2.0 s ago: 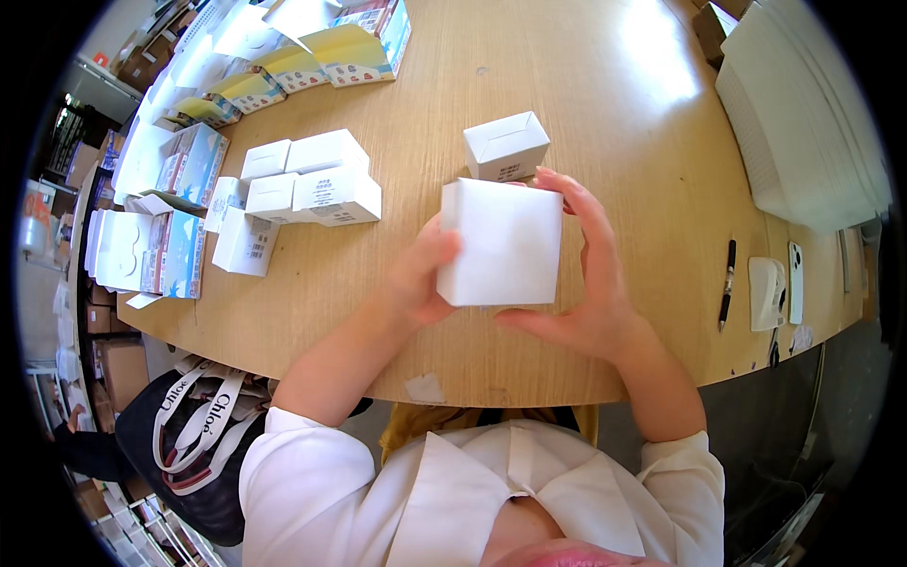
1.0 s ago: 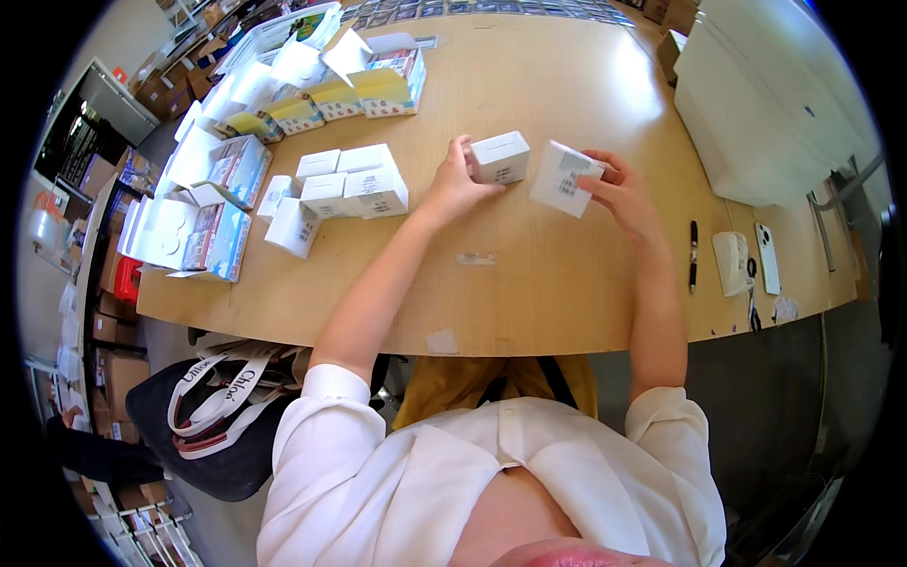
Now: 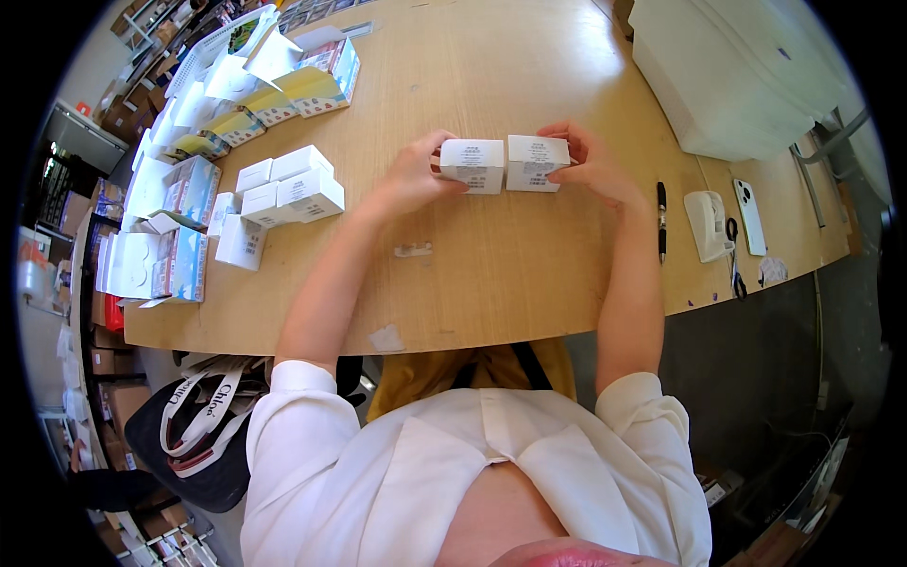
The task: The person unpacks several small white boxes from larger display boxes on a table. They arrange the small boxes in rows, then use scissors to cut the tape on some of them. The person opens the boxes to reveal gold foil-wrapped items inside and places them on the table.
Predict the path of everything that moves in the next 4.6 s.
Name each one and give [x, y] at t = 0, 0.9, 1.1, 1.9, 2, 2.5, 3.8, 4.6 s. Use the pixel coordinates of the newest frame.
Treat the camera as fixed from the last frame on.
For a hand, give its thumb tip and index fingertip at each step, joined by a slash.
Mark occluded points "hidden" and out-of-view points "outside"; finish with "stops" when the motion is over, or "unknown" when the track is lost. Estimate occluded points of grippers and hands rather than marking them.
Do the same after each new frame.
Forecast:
small white box: [537, 163] [547, 157] [545, 157] [550, 149] stops
small white box: [472, 166] [487, 147] stops
small white box: [310, 196] [327, 188] [394, 158] [433, 148] stops
small white box: [302, 163] [302, 163] [302, 163] [302, 163] [302, 163] [332, 167] [440, 188] [416, 180]
small white box: [262, 204] [262, 204] [262, 204] [262, 204] [262, 204] [262, 204] [262, 204] [391, 211]
left hand: [464, 189]/[462, 149] [318, 204]/[317, 170] [377, 172]/[382, 138] [392, 175]/[390, 118] [330, 183]/[330, 130] [314, 157]/[317, 124] [330, 208]/[319, 153] [387, 256]/[359, 203]
right hand: [553, 178]/[541, 139] [548, 175]/[547, 113] [537, 182]/[532, 127] [543, 153]/[549, 108] [552, 140]/[563, 95] [546, 140]/[558, 102] [467, 200]/[460, 171] [434, 265]/[437, 174]

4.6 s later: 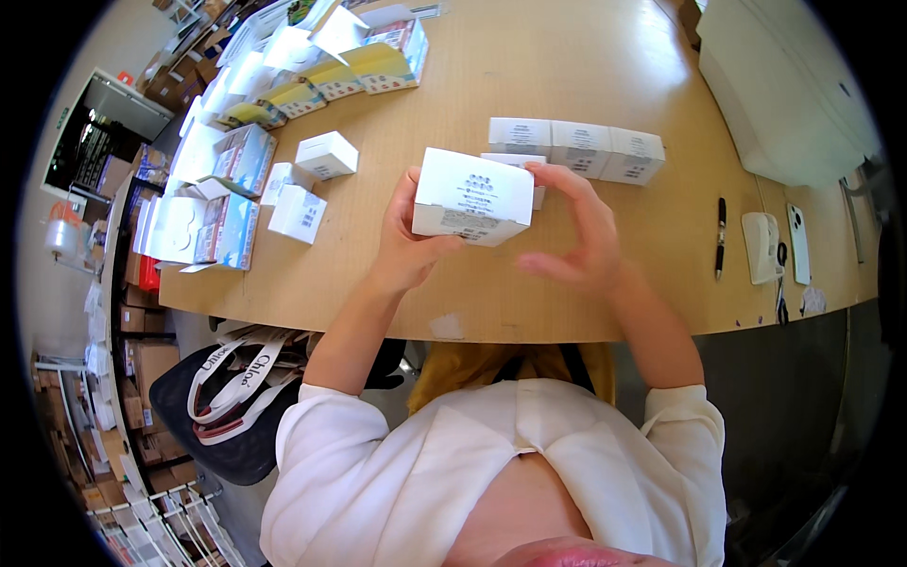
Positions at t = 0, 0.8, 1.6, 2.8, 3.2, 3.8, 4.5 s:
small white box: [635, 156] [635, 156] [635, 156] [637, 145] [595, 128] [568, 117] [568, 117]
small white box: [580, 147] [580, 147] [580, 147] [582, 134] [537, 121] [509, 117] [509, 117]
small white box: [520, 137] [520, 137] [520, 137] [520, 129] [476, 120] [450, 123] [450, 123]
small white box: [519, 164] [519, 164] [519, 164] [521, 165] [477, 152] [452, 154] [452, 154]
small white box: [473, 197] [575, 183] [579, 180] [579, 176] [538, 163] [514, 149] [514, 149]
small white box: [298, 214] [298, 214] [464, 208] [637, 186] [599, 167] [575, 153] [575, 153]
small white box: [326, 155] [326, 155] [326, 155] [326, 155] [326, 155] [334, 152] [457, 203]
left hand: [463, 242]/[437, 185] [396, 172]/[359, 132] [451, 252]/[432, 203] [544, 194]/[479, 109] [508, 176]/[452, 107] [354, 150]/[310, 125] [414, 206]/[466, 188]
right hand: [513, 257]/[530, 166] [592, 204]/[598, 164] [556, 250]/[567, 179] [620, 201]/[673, 121] [582, 184]/[618, 99] [598, 197]/[633, 114] [473, 249]/[477, 167]

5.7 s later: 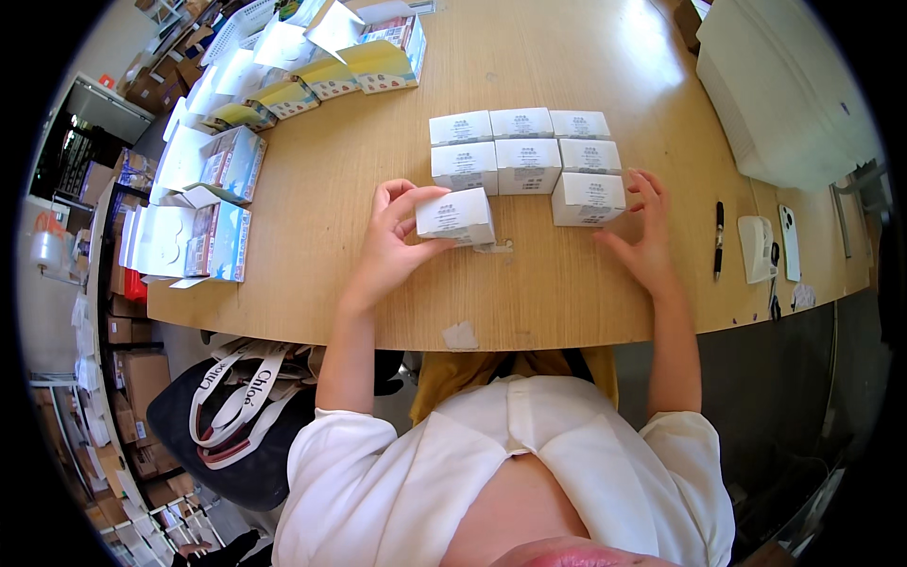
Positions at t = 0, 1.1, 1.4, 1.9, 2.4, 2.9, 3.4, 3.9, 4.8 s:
small white box: [588, 198] [531, 197] stops
small white box: [455, 217] [451, 208] [459, 206] [463, 203] [464, 203] stops
black-handled scissors: [774, 283] [774, 283] [774, 283] [774, 283] [774, 283] [774, 283] [774, 283] [777, 281] [821, 332]
left hand: [450, 243]/[445, 193] [467, 234]/[419, 168] [473, 234]/[426, 168] [482, 231]/[433, 163] [400, 190]/[408, 186] [406, 198]/[405, 198] [404, 189]/[403, 188] [418, 205]/[414, 200] [479, 241]/[436, 188]
right hand: [600, 232]/[629, 171] [569, 257]/[563, 204] [590, 232]/[611, 179] [582, 223]/[623, 156] [610, 200]/[613, 197] [599, 206]/[601, 205] [606, 205]/[608, 205] [781, 291]/[792, 289] [825, 328]/[824, 325]

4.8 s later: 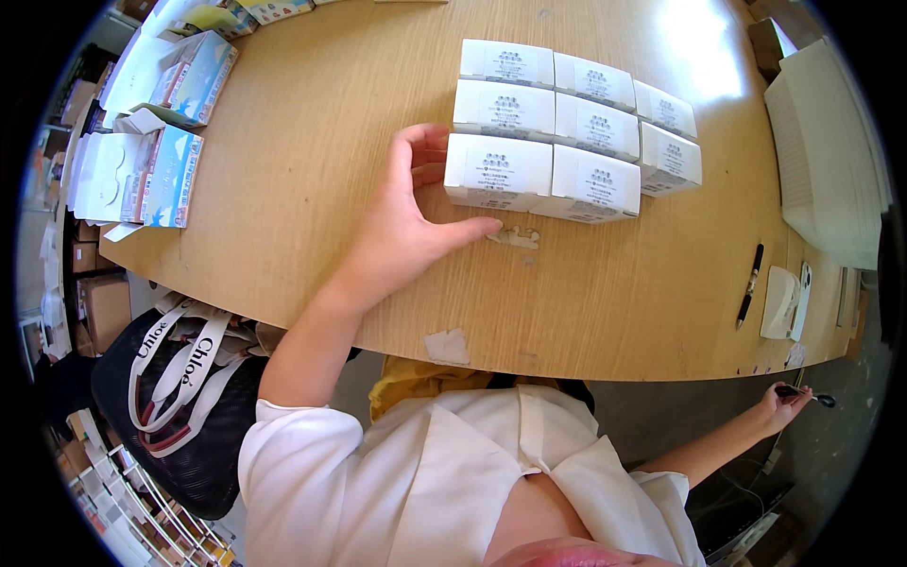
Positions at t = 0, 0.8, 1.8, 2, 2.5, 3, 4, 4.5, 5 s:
small white box: [497, 173] [461, 195] [484, 220] [486, 219] [487, 222] stops
black-handled scissors: [804, 395] [680, 281] [588, 266] [534, 249] [497, 230] [487, 230] [511, 241] [554, 262] [493, 232]
left hand: [496, 223]/[448, 135] [448, 224]/[423, 166] [444, 203]/[450, 161] [445, 203]/[453, 167] stops
right hand: [808, 394]/[807, 389] [656, 299]/[670, 288] [604, 284]/[613, 268] [569, 266]/[570, 248] [546, 242]/[544, 229] [541, 247]/[534, 226] [567, 264]/[555, 241] [606, 286]/[600, 265] [553, 245]/[546, 228]

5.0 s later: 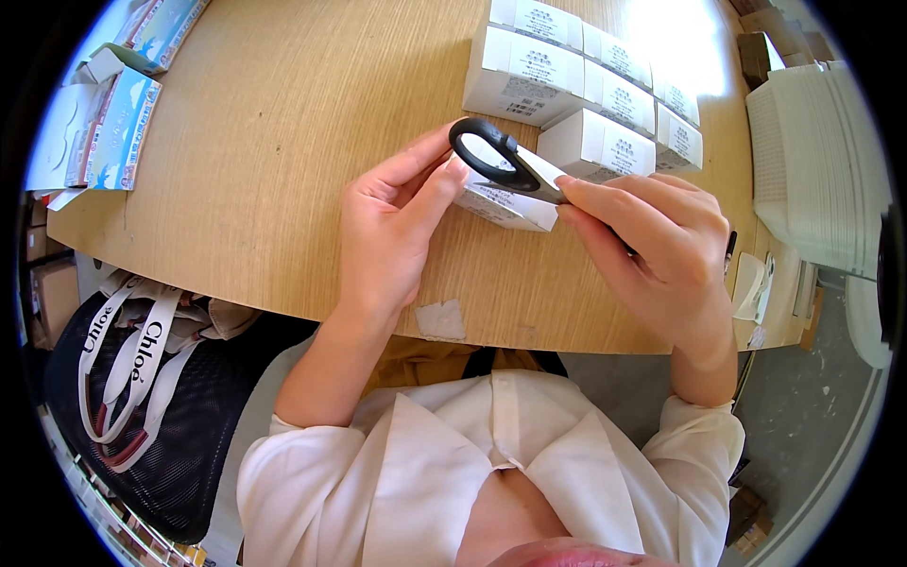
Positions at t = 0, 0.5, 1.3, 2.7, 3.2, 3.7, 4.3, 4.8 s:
small white box: [507, 181] [507, 179] [494, 180] [510, 236] [513, 251] [519, 261] [523, 255] [525, 254]
black-handled scissors: [543, 187] [540, 197] [707, 259] [716, 286] stops
left hand: [460, 162]/[463, 122] [455, 162]/[458, 122] [499, 233]/[417, 121] [501, 274]/[551, 216] [498, 297]/[531, 185] [503, 305]/[550, 201] [502, 297]/[560, 207] [503, 294]/[562, 220]
right hand: [579, 211]/[581, 191] [586, 229]/[578, 197] [704, 268]/[711, 262] [548, 293]/[585, 215] [551, 307]/[588, 208] [557, 311]/[582, 228] [565, 312]/[587, 223] [572, 301]/[587, 228]

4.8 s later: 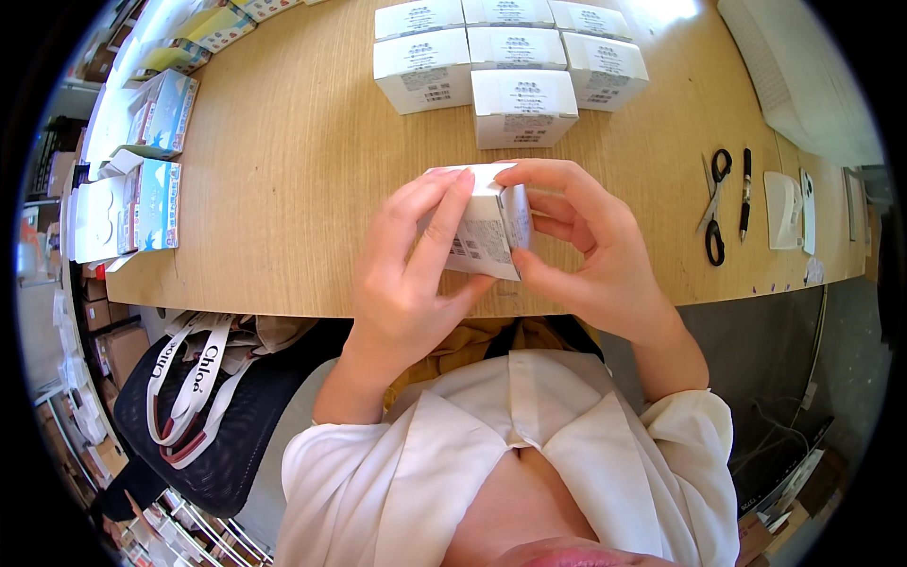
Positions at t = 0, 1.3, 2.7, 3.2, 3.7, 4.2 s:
small white box: [479, 223] [455, 220] [465, 244] [468, 261] [466, 257] [474, 249]
left hand: [475, 266]/[476, 178] [463, 220]/[443, 165] [477, 311]/[454, 195] [464, 319]/[472, 209] [468, 305]/[463, 197] [471, 288]/[470, 197]
right hand: [521, 255]/[507, 178] [526, 243]/[504, 161] [521, 292]/[496, 163] [523, 310]/[500, 199] [526, 262]/[513, 188] [524, 215]/[516, 191]

